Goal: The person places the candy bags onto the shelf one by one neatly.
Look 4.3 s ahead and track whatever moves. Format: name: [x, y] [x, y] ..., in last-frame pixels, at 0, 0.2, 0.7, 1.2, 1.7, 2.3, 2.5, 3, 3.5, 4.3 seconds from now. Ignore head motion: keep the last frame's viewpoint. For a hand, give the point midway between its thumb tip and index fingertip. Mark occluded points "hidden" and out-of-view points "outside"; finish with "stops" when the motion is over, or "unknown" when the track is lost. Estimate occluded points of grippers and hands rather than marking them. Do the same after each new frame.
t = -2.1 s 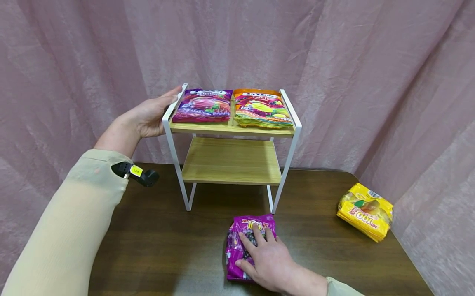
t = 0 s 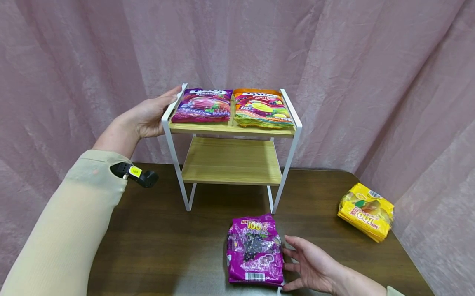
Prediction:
right hand: [282, 236] [278, 240] [269, 245] [271, 245] [272, 241] [270, 240] [270, 243] [272, 245] stops

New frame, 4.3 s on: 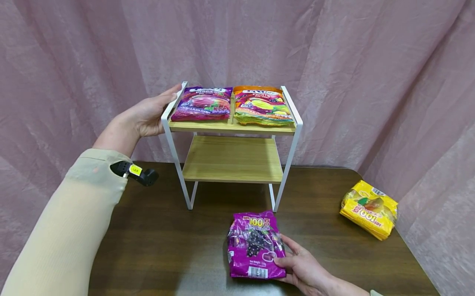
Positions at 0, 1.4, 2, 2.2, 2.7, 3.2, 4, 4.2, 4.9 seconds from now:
purple grape candy bags: [256, 244] [255, 245] [255, 244] [255, 242] [255, 239] [257, 232] [257, 214] [258, 208] [256, 193]
right hand: [275, 246] [275, 246] [275, 244] [274, 242] [276, 237] [279, 229] [280, 213] [280, 208] [279, 192]

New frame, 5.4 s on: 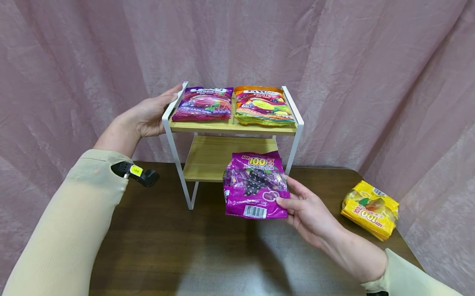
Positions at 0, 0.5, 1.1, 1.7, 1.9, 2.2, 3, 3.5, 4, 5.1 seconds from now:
purple grape candy bags: [256, 185] [257, 185] [257, 186] [257, 186] [256, 185] [256, 181] [254, 173] [254, 176] [253, 175] [255, 169]
right hand: [277, 186] [278, 185] [276, 194] [273, 192] [273, 192] [273, 188] [271, 180] [271, 184] [263, 188] [266, 181]

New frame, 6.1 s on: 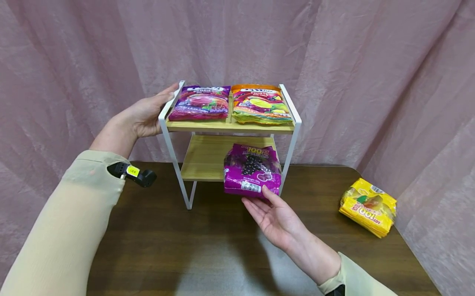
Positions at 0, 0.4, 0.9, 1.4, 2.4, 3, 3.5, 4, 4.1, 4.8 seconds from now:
purple grape candy bags: [252, 170] [253, 170] [254, 167] [255, 159] stops
right hand: [259, 187] [254, 187] [254, 183] [255, 173] [257, 170] [261, 187] [270, 202] [277, 209] [279, 210] [304, 197]

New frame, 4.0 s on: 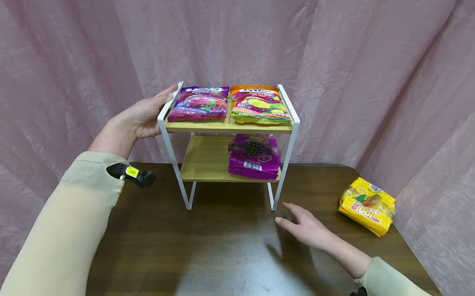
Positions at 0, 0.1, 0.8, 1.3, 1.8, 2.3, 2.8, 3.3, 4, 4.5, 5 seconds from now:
yellow mango candy bags: [367, 206] [367, 206] [367, 206] [367, 206] [366, 205] [366, 205] [362, 206] [354, 204] hidden hidden [333, 214]
right hand: [277, 209] [278, 210] [303, 197] [339, 188] [359, 189] [352, 193] [346, 195] [337, 197] unknown

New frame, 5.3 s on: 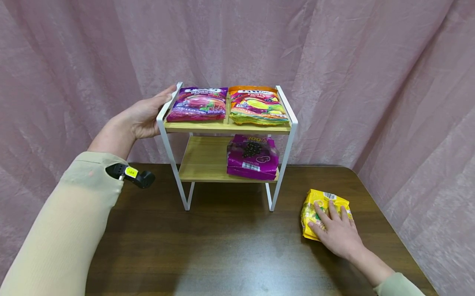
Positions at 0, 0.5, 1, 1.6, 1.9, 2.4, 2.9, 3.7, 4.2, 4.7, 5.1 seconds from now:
yellow mango candy bags: [326, 217] [318, 222] [309, 228] [300, 236] [294, 242] [283, 248] [274, 251] [254, 251] [241, 248] [234, 247] [227, 246]
right hand: [308, 212] [300, 218] [292, 224] [284, 232] [278, 237] [265, 244] [256, 247] [236, 246] [223, 244] unknown

